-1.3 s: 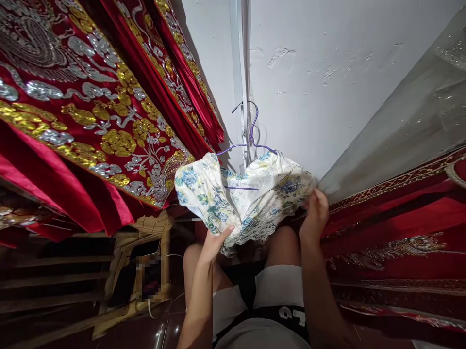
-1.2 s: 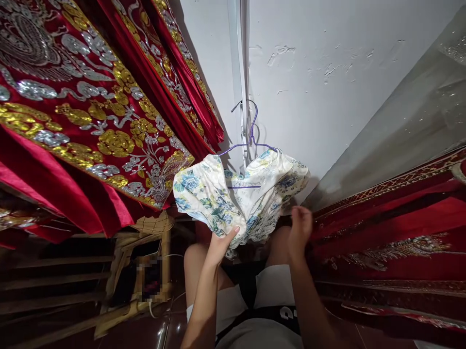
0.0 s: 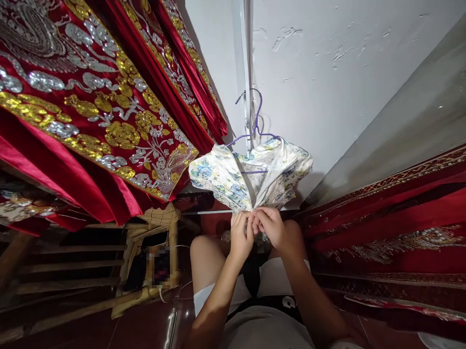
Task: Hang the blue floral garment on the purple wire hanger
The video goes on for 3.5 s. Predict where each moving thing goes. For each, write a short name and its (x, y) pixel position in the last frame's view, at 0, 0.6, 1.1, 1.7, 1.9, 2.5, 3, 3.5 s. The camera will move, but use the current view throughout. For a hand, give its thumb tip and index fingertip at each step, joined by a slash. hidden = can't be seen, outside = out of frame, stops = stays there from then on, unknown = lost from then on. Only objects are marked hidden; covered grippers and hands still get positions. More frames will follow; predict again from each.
blue floral garment: (251, 181) (254, 184) (251, 181) (261, 185) (262, 202) (251, 243) (242, 212) (246, 199)
left hand: (250, 219)/(255, 221) (244, 198)/(247, 192) (209, 155)/(214, 156) (219, 193)/(221, 192) (227, 197)/(230, 200) (248, 226)/(250, 222) (217, 220)/(206, 233) (205, 184)/(208, 186)
right hand: (252, 210)/(252, 220) (258, 163)/(254, 174) (253, 184)/(253, 195) (263, 210)/(262, 220) (265, 218)/(269, 229) (247, 233)/(249, 228) (255, 168)/(249, 163) (279, 180)/(284, 185)

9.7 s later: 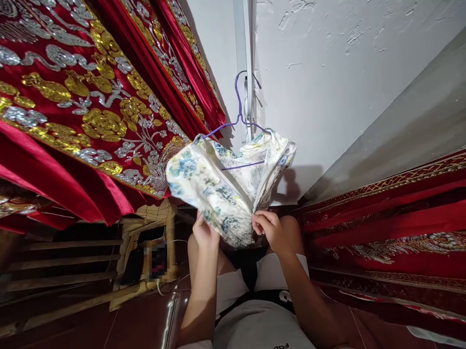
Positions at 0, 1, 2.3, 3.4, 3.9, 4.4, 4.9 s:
blue floral garment: (229, 189) (243, 182) (260, 172) (251, 236) (242, 209) (240, 201) (244, 199)
right hand: (251, 215)/(255, 228) (257, 146)/(255, 161) (249, 201)/(249, 210) (249, 224)/(243, 217) (253, 162)/(249, 152) (270, 172)/(278, 177) (266, 176)/(274, 180)

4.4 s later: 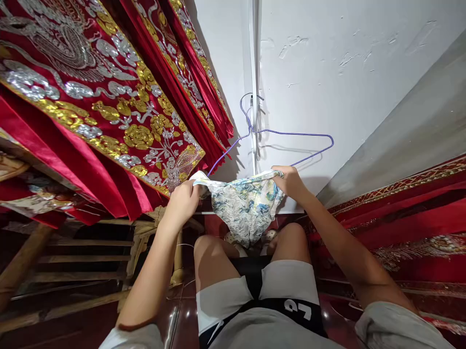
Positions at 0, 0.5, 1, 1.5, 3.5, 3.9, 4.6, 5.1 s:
blue floral garment: (245, 204) (249, 202) (247, 200) (255, 199) (259, 189) (261, 181) (263, 192) (264, 197)
purple wire hanger: (262, 148) (262, 148) (260, 150) (256, 147) (253, 132) (253, 132) (275, 146) (283, 150)
left hand: (198, 185)/(201, 191) (210, 176)/(208, 186) (216, 161)/(218, 163) (216, 161)/(218, 162) (209, 156)/(213, 158) (201, 144)/(206, 145) unknown
right hand: (274, 177)/(281, 182) (270, 181)/(277, 185) (281, 182)/(280, 161) (293, 170)/(292, 172) (293, 164)/(288, 164) (334, 144)/(325, 150) (276, 193)/(273, 185) (358, 175)/(353, 176)

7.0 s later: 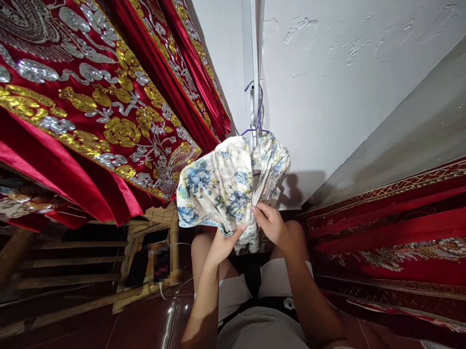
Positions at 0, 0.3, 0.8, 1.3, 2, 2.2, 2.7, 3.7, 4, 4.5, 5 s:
blue floral garment: (233, 189) (233, 190) (238, 184) (258, 177) (252, 183) (251, 183) (261, 176) (261, 238) (262, 210) (245, 214) (254, 194)
left hand: (246, 227)/(242, 219) (244, 228)/(240, 215) (223, 215)/(208, 209) (251, 216)/(250, 223) (236, 171)/(237, 154) (241, 155)/(245, 159) (201, 183)/(206, 187) (259, 211)/(263, 207) (240, 225)/(234, 232) (212, 215)/(213, 217) (208, 171)/(208, 180)
right hand: (253, 208)/(262, 221) (250, 208)/(257, 219) (254, 211)/(254, 222) (254, 191)/(253, 199) (256, 164)/(251, 173) (255, 168)/(252, 178) (251, 202)/(250, 212) unknown

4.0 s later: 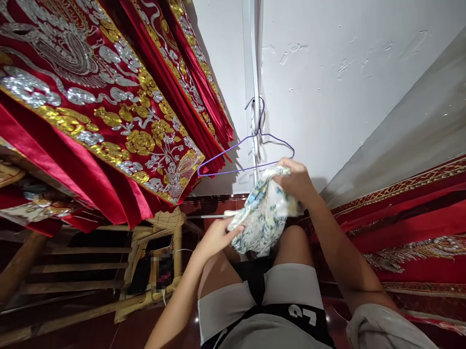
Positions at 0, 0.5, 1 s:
blue floral garment: (264, 213) (247, 218) (256, 198)
left hand: (243, 228)/(237, 236) (216, 220)/(217, 221) (212, 177)/(212, 185)
right hand: (272, 182)/(271, 176) (268, 182)/(265, 184) (281, 182)/(288, 187)

